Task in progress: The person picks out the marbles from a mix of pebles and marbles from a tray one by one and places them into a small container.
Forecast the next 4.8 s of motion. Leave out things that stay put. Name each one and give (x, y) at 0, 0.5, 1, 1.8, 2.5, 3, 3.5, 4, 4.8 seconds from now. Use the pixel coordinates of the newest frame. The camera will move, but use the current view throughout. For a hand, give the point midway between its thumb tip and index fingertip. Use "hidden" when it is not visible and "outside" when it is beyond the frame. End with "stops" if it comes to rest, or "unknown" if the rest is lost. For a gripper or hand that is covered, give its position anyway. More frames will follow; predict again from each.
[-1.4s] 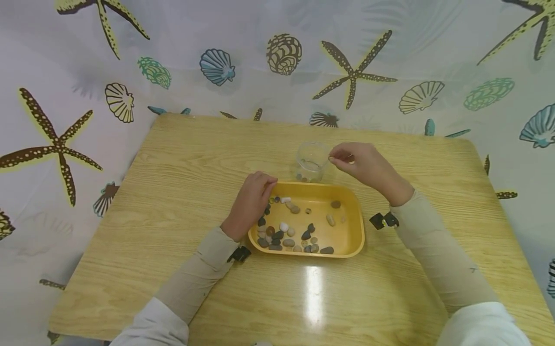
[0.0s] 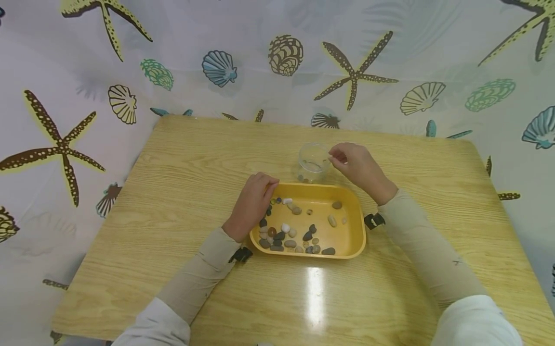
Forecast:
right hand: (329, 159) (329, 160) (332, 161) (319, 175) (299, 189) (291, 197) (284, 200) (281, 203) (280, 203)

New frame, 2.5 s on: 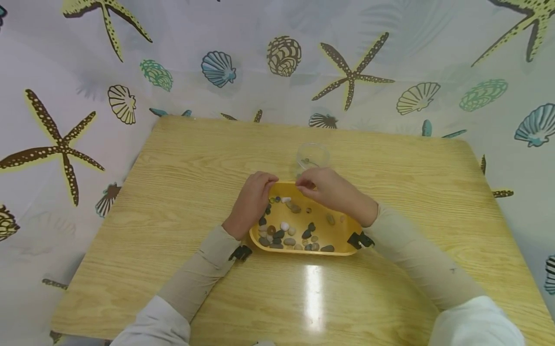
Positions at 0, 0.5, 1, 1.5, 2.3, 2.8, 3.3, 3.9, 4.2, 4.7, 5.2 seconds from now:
blue glass marble: (277, 199) (277, 199) (277, 199) hidden hidden hidden hidden hidden (289, 195) (306, 178) (325, 157)
right hand: (298, 187) (290, 195) (283, 199) (280, 202) (279, 202) (278, 206) (277, 206) (280, 203) (290, 193) (306, 178) (324, 160)

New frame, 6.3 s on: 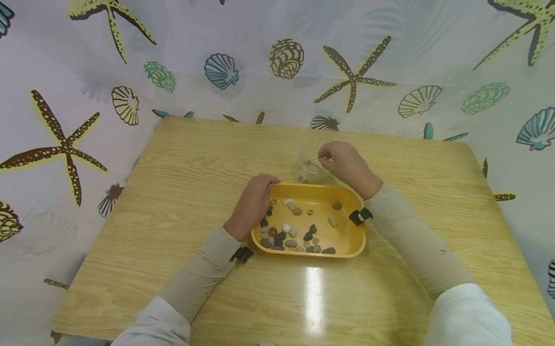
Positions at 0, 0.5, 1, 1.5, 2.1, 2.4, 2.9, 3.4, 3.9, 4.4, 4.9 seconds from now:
right hand: (319, 160) (318, 159) (319, 154) (318, 156) (312, 163) (304, 173) (290, 194) (283, 201) (280, 204) stops

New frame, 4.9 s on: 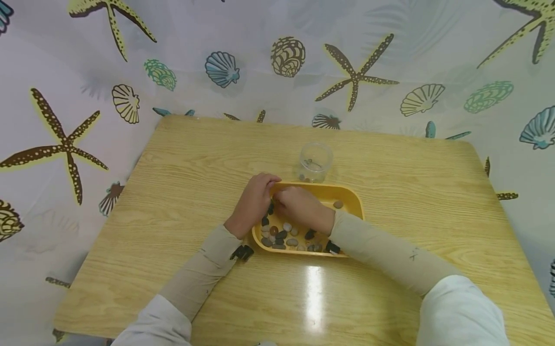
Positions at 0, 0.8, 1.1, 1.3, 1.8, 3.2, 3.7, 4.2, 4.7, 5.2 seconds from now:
yellow-green glass marble: hidden hidden hidden hidden hidden (299, 183) (318, 167) (324, 156) stops
right hand: (279, 202) (276, 202) (276, 202) (277, 203) (277, 204) (299, 185) (317, 170) (323, 159) (322, 154) (321, 154)

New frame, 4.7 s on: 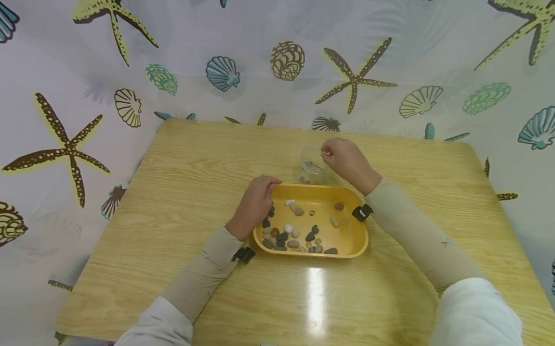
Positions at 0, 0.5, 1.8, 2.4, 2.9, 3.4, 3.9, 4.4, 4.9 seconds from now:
right hand: (321, 154) (320, 154) (314, 161) (294, 186) (285, 198) (278, 202) (275, 204) (274, 205) (271, 201)

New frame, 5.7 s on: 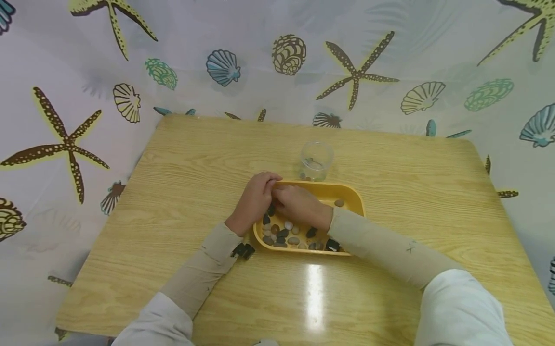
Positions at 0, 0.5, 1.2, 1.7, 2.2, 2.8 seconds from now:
pale green glass marble: hidden hidden (295, 191) (307, 177) (324, 157) hidden
right hand: (273, 197) (280, 202) (296, 191) (307, 178) (323, 160) unknown

